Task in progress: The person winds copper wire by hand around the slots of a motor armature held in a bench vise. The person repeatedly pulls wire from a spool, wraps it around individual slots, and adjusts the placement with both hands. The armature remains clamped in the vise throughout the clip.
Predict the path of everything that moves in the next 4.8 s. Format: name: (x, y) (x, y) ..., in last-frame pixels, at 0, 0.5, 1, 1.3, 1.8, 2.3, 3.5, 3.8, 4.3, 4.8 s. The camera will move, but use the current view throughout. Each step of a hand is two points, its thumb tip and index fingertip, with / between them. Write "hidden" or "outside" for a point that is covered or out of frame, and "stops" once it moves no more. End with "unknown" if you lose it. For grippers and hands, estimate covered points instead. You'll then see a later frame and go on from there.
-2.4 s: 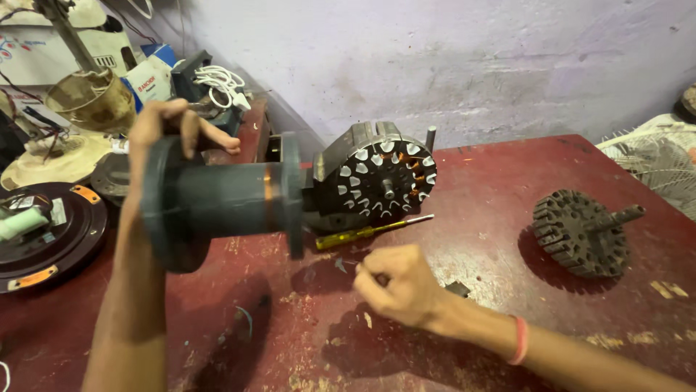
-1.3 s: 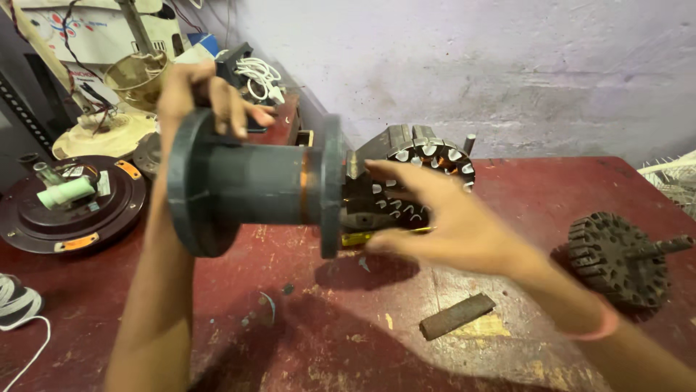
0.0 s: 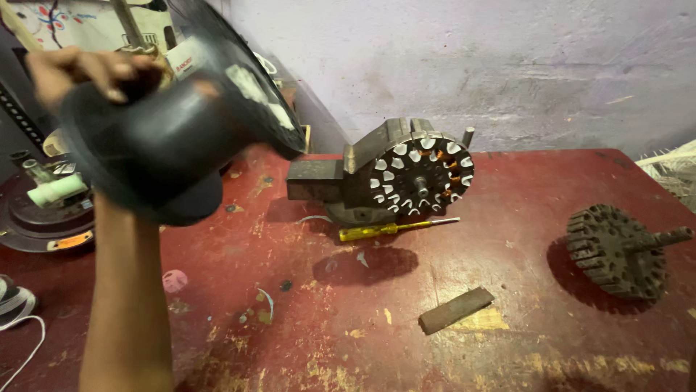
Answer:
dark grey plastic wire spool: (179, 125) (184, 183) (245, 225) (259, 222) stops
thin copper wire strand: hidden hidden hidden (443, 169) (451, 179) (431, 180) (424, 129) (425, 111) (421, 118) (424, 109)
left hand: (59, 54)/(94, 80) (112, 61)/(147, 113) (250, 137)/(235, 156) (276, 138)/(259, 155) (323, 144)/(311, 123) (391, 166)/(386, 54) (408, 154)/(343, 80) (404, 154)/(348, 76) (407, 155)/(355, 77) (408, 150)/(363, 79)

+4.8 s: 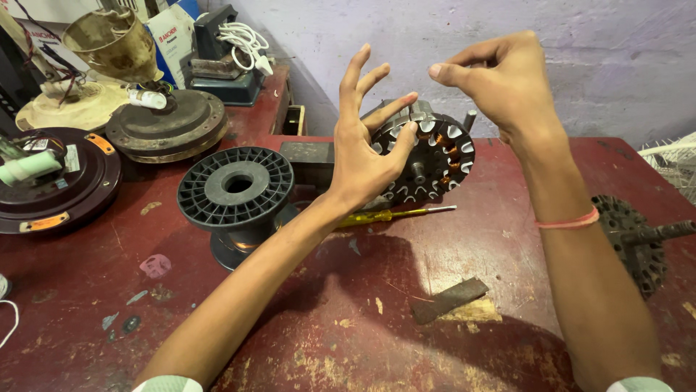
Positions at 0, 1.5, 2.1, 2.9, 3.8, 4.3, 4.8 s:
thin copper wire strand: (426, 87) (424, 96) (458, 93) (476, 106) (439, 163) (415, 199) (420, 86)
left hand: (408, 130)/(364, 48) (408, 142)/(393, 51) (413, 141)/(378, 44) (425, 135)/(392, 44) (431, 140)/(409, 49) (432, 137)/(413, 61) (413, 138)/(398, 58)
right hand: (437, 73)/(444, 70) (434, 84)/(441, 83) (474, 82)/(488, 69) (510, 94)/(523, 83) (468, 192)/(454, 198) (436, 218)/(422, 209) (441, 66)/(442, 59)

